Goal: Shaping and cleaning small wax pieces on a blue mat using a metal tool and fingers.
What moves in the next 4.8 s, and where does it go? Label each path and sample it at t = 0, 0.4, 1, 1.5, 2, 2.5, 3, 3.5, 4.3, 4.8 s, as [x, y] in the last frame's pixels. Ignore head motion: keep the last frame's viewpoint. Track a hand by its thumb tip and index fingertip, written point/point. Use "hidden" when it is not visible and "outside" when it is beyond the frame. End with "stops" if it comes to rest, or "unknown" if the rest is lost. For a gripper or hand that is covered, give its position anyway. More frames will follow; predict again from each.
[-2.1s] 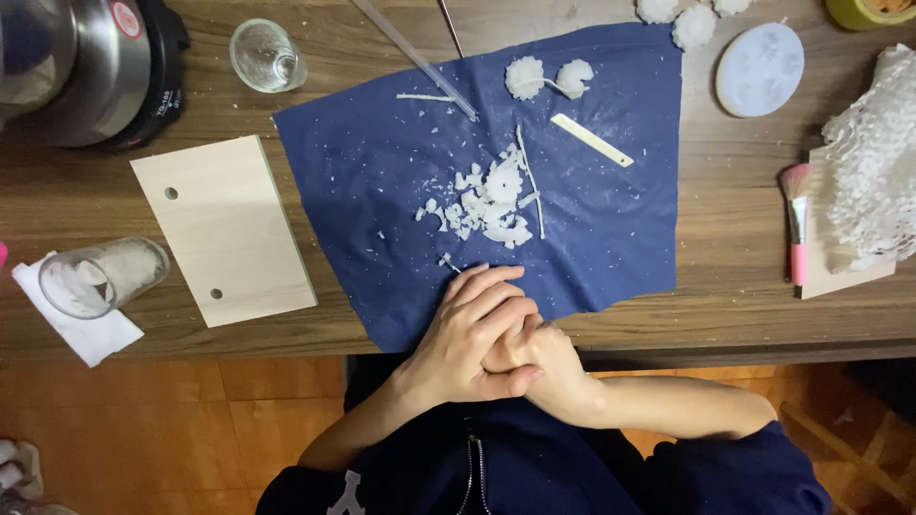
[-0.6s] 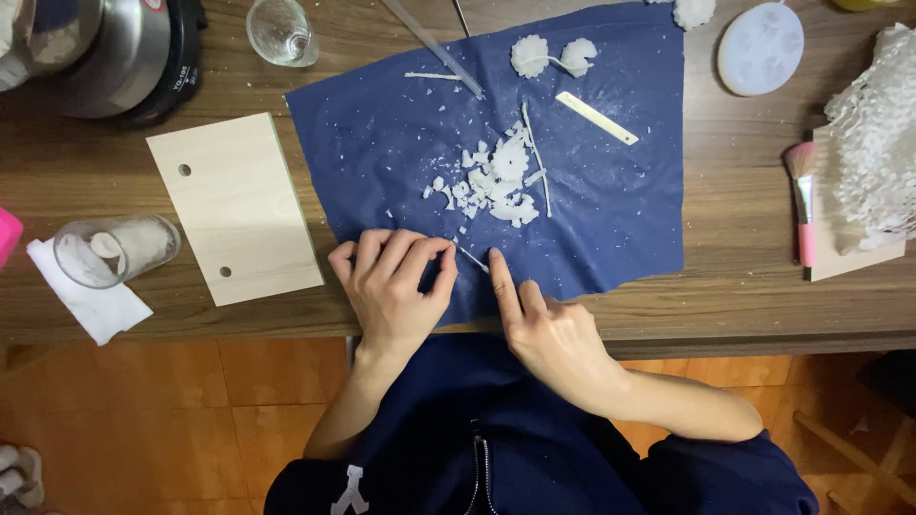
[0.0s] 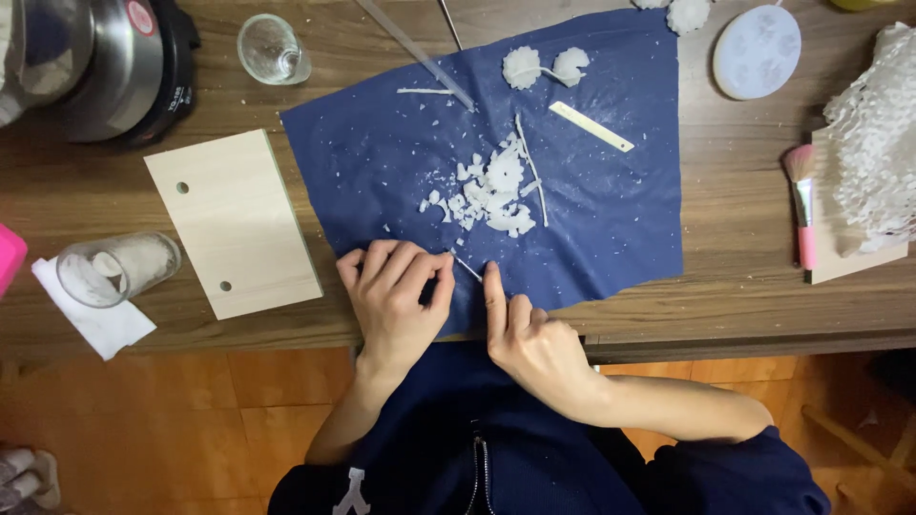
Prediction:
thin metal sculpting tool: [471, 270] [469, 268] [491, 262] [474, 271] [473, 269] [468, 271] [498, 254] [520, 260] [581, 241] [571, 235]
small white wax fragment: [448, 253] [448, 251] [448, 259] [447, 255] [445, 249] [446, 249] [447, 266] [475, 247] hidden hidden
flat white wax chunk: [511, 222] [511, 222] [511, 222] [511, 222] [511, 222] [511, 222] [511, 222] [511, 222] [512, 222] [472, 233]
left hand: [443, 251]/[446, 269] [441, 248]/[442, 269] [440, 257]/[442, 267] [444, 258]/[438, 259] [436, 250]/[444, 269] [436, 249]/[442, 260] [432, 265]/[437, 276] [466, 246]/[475, 242] [500, 239]/[501, 227] [468, 244]/[471, 244]
right hand: [525, 309]/[491, 264] [516, 305]/[488, 264] [537, 306]/[506, 256] [529, 318]/[488, 262] [535, 313]/[491, 259] [527, 306]/[487, 266] [548, 302]/[517, 250] [565, 300]/[543, 257] [568, 253]/[588, 254] [568, 248]/[585, 250]

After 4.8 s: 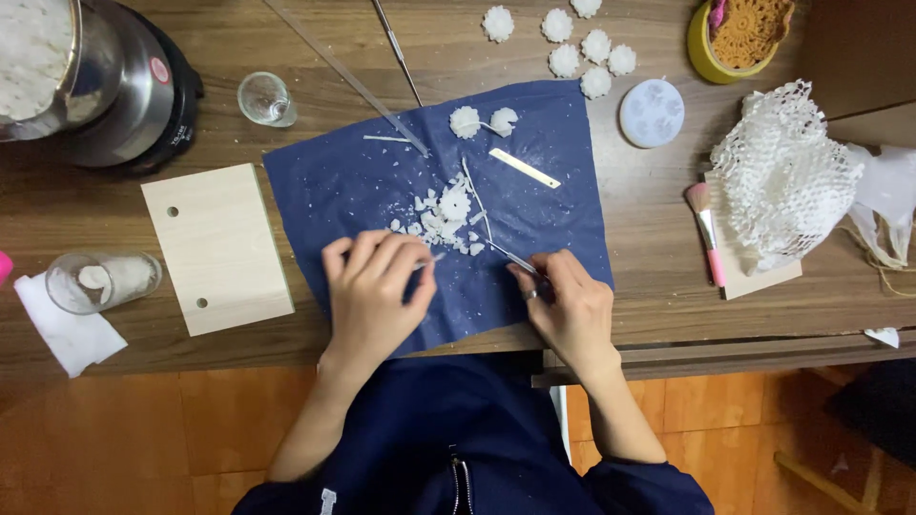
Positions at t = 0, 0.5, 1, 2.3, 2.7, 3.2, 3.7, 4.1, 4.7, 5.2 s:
thin metal sculpting tool: [517, 259] [488, 268] [446, 288] [443, 269] [462, 286] [447, 295] [445, 293] [431, 285] stops
flat white wax chunk: [431, 259] [415, 262] [381, 258] [350, 265] [404, 285] [410, 278] [402, 274] stops
left hand: [425, 265]/[427, 263] [415, 269]/[420, 256] [382, 257]/[381, 263] [348, 265]/[358, 242] [410, 276]/[416, 272] [415, 283]/[405, 254] [404, 278]/[389, 290] [399, 273]/[399, 276] [397, 265]/[399, 272] [394, 259]/[397, 285]
right hand: [515, 270]/[529, 271] [501, 282]/[504, 278] [477, 302]/[468, 295] [482, 298]/[462, 273] [482, 306]/[483, 302] [474, 320]/[466, 299] [470, 314]/[462, 303] [468, 313]/[455, 299] [481, 314]/[443, 282] [467, 310]/[446, 278]

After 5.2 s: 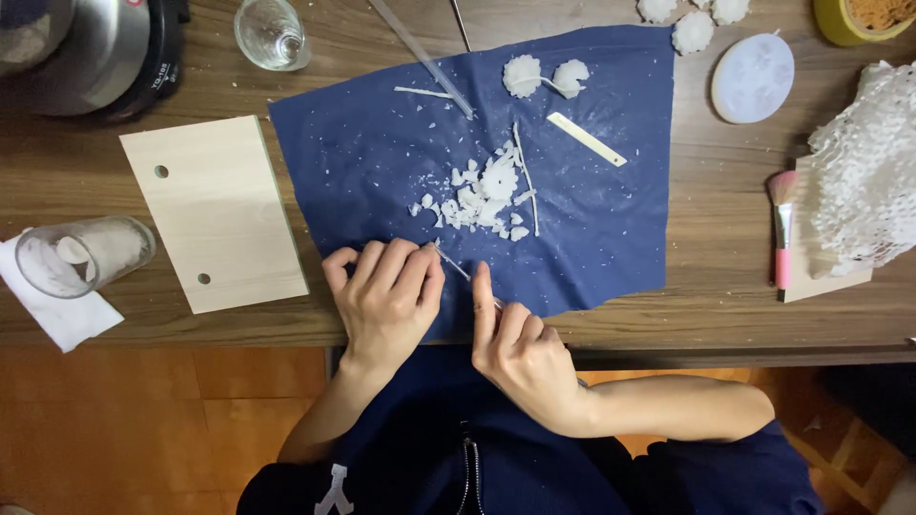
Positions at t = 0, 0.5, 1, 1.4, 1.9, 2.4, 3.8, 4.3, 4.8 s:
thin metal sculpting tool: [461, 270] [460, 266] [462, 262] [469, 269] [463, 268] [459, 265] [474, 257] [498, 280] [502, 290]
flat white wax chunk: [434, 246] [435, 243] [438, 244] [443, 246] [438, 246] [438, 242] [410, 263] [451, 280] [449, 283]
left hand: [426, 240]/[429, 270] [429, 242]/[432, 260] [427, 250]/[435, 264] [430, 245]/[435, 256] [431, 248]/[434, 262] [435, 241]/[434, 259] [419, 260]/[428, 255] [485, 289]/[471, 280] [483, 284]/[482, 284]
right hand: [505, 301]/[484, 264] [513, 302]/[480, 259] [499, 300]/[480, 256] [525, 311]/[486, 259] [511, 303]/[481, 261] [522, 299]/[478, 258] [522, 300]/[501, 250] [544, 316]/[518, 273] [556, 334]/[523, 289]

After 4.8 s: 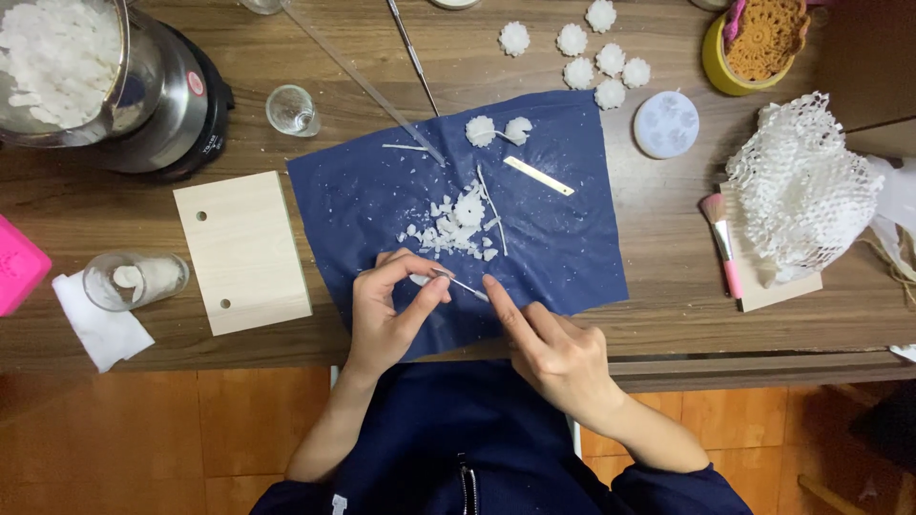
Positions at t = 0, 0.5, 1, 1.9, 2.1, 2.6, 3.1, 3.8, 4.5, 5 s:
thin metal sculpting tool: [471, 290] [478, 290] [437, 281] [434, 279] [434, 277] [440, 268] [447, 284] [449, 279] [448, 285] [442, 284]
flat white wax chunk: [422, 279] [413, 255] [414, 263] [413, 260] [414, 260] [413, 268] [419, 263] stops
left hand: [449, 277]/[450, 280] [401, 262]/[404, 262] [410, 263]/[410, 275] [413, 261]/[406, 276] [411, 260]/[407, 275] [408, 270]/[409, 275] [413, 267]/[419, 266] [412, 264]/[420, 264] [414, 263]/[417, 267] [416, 256]/[416, 271]
right hand: [521, 329]/[487, 286] [506, 315]/[500, 301] [493, 322]/[452, 280] [468, 305]/[448, 278] [472, 300]/[448, 274] [491, 302]/[454, 265] [506, 315]/[464, 282] [501, 317]/[466, 276] [502, 323]/[464, 281] [494, 319]/[460, 282]

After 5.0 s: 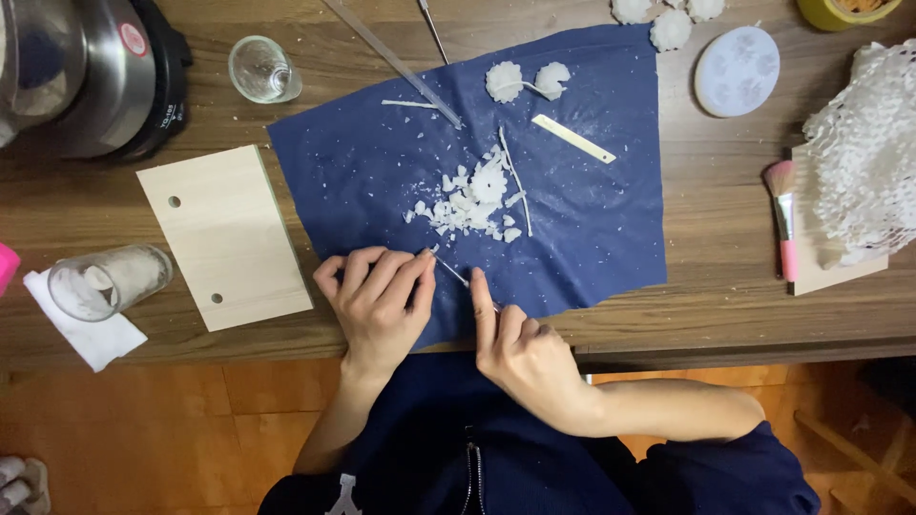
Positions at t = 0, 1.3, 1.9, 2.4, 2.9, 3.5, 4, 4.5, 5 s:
thin metal sculpting tool: [458, 276] [458, 270] [464, 269] [458, 278] [455, 276] [456, 273] [456, 269] [497, 235] [484, 268]
flat white wax chunk: [432, 252] [431, 262] [429, 260] [433, 259] [432, 256] [431, 251] [434, 250] [443, 268] [433, 260]
left hand: [429, 247]/[429, 265] [425, 264]/[429, 266] [428, 259]/[426, 263] [427, 257]/[430, 267] [428, 255]/[430, 271] [426, 248]/[428, 269] [430, 252]/[430, 267] [443, 271]/[445, 269] [430, 262]/[429, 270]
right hand: [516, 317]/[478, 273] [516, 310]/[477, 267] [515, 307]/[484, 266] [512, 319]/[477, 274] [517, 317]/[472, 273] [513, 311]/[475, 270] [514, 303]/[473, 265] [560, 287]/[521, 238] [545, 310]/[508, 267]

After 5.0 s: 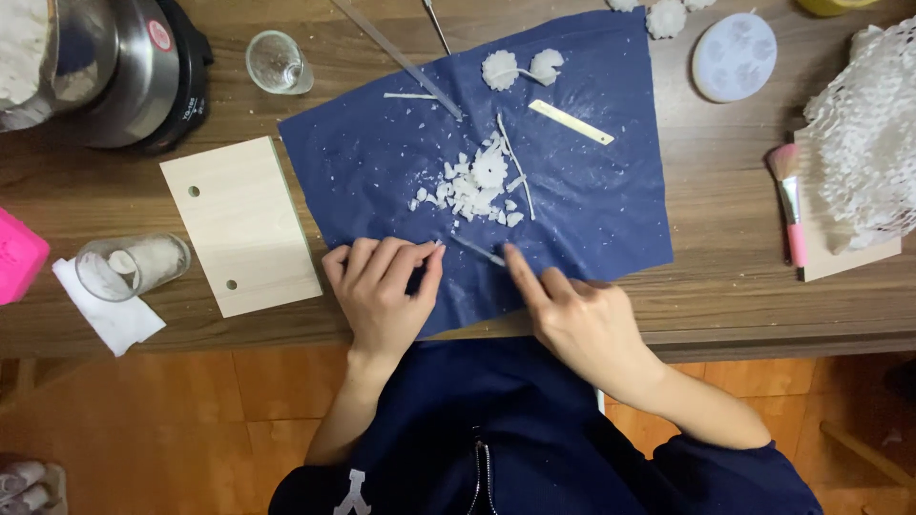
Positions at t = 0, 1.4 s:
thin metal sculpting tool: [487, 255] [472, 267]
right hand: [548, 295]/[511, 253] [536, 301]/[493, 261]

